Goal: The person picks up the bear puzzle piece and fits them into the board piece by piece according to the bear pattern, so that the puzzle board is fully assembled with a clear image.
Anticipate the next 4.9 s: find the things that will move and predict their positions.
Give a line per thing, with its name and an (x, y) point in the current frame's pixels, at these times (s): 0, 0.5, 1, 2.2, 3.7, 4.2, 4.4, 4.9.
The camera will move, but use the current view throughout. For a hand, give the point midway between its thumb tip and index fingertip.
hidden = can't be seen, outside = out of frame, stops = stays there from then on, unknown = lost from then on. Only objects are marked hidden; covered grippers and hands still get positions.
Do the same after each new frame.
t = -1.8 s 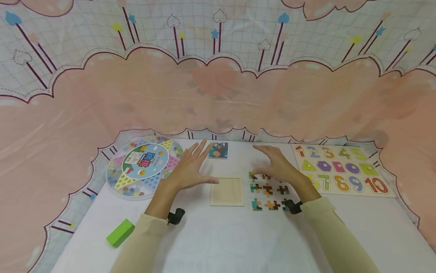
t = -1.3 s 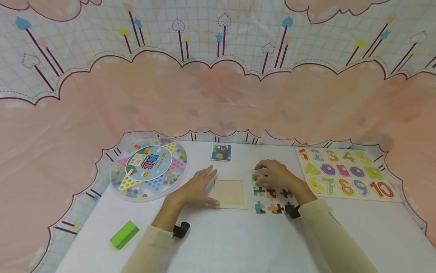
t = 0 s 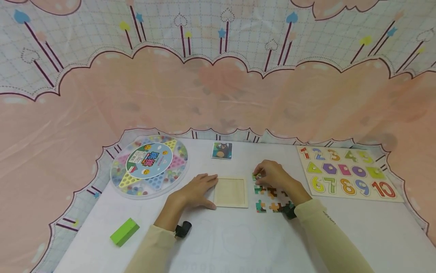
green corner puzzle piece: (256, 177) (252, 176) (238, 182) (225, 183) stops
right hand: (250, 179) (246, 177) (234, 183) (223, 184) (223, 180) (251, 166) (259, 166) (266, 177)

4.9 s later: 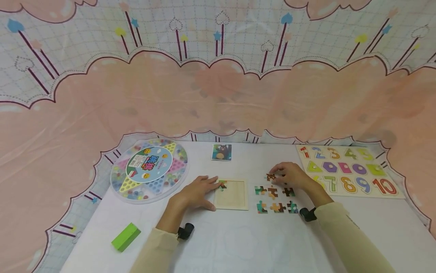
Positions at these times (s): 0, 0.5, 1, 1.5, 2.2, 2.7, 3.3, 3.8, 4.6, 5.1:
bear face puzzle piece: (271, 177) (271, 177) (271, 177) (271, 178) (271, 177) (268, 173) (248, 178) (233, 182) (231, 184) (230, 184)
right hand: (266, 177) (265, 177) (265, 178) (264, 178) (265, 179) (262, 174) (243, 180) (228, 183) (226, 186) (227, 186)

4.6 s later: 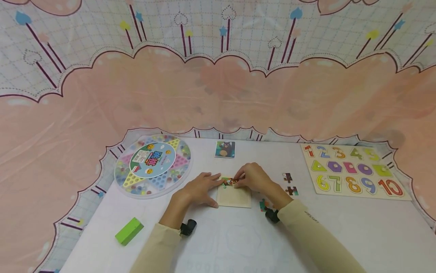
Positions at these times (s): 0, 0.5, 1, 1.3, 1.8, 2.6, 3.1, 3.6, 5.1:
right hand: (229, 183) (230, 183) (230, 183) (230, 183) (233, 180) (278, 169) (281, 176) (282, 179) (275, 175)

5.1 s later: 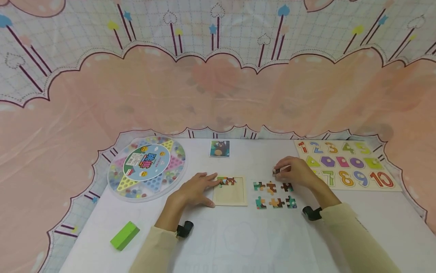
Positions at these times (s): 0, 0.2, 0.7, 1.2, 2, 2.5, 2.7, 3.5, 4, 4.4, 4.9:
dark corner puzzle piece: (276, 171) (265, 174) (245, 179) (239, 180) stops
right hand: (270, 172) (261, 174) (240, 179) (232, 182) (232, 184) (233, 183) (233, 183) (250, 181) (254, 186) stops

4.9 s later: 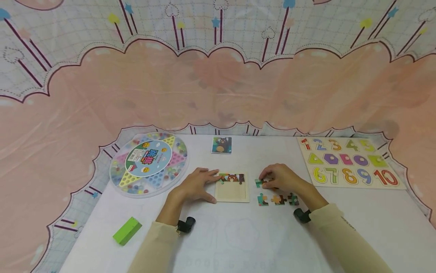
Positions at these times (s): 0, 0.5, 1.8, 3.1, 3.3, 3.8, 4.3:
teal edge puzzle piece: (260, 183) (261, 178) (223, 184) stops
right hand: (256, 183) (258, 178) (219, 185) (219, 186) (219, 186) (221, 184) (251, 171)

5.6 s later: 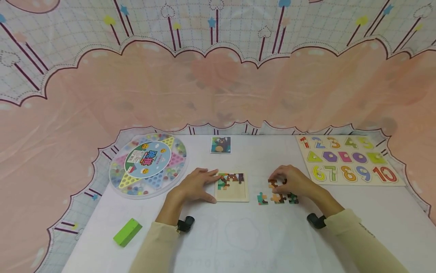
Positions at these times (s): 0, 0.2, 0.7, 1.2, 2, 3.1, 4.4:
brown and orange puzzle piece: (273, 183) (273, 183) (273, 177) (268, 175) (237, 180) (230, 184) (229, 185)
right hand: (266, 185) (265, 184) (267, 178) (262, 175) (232, 181) (225, 188) (225, 187)

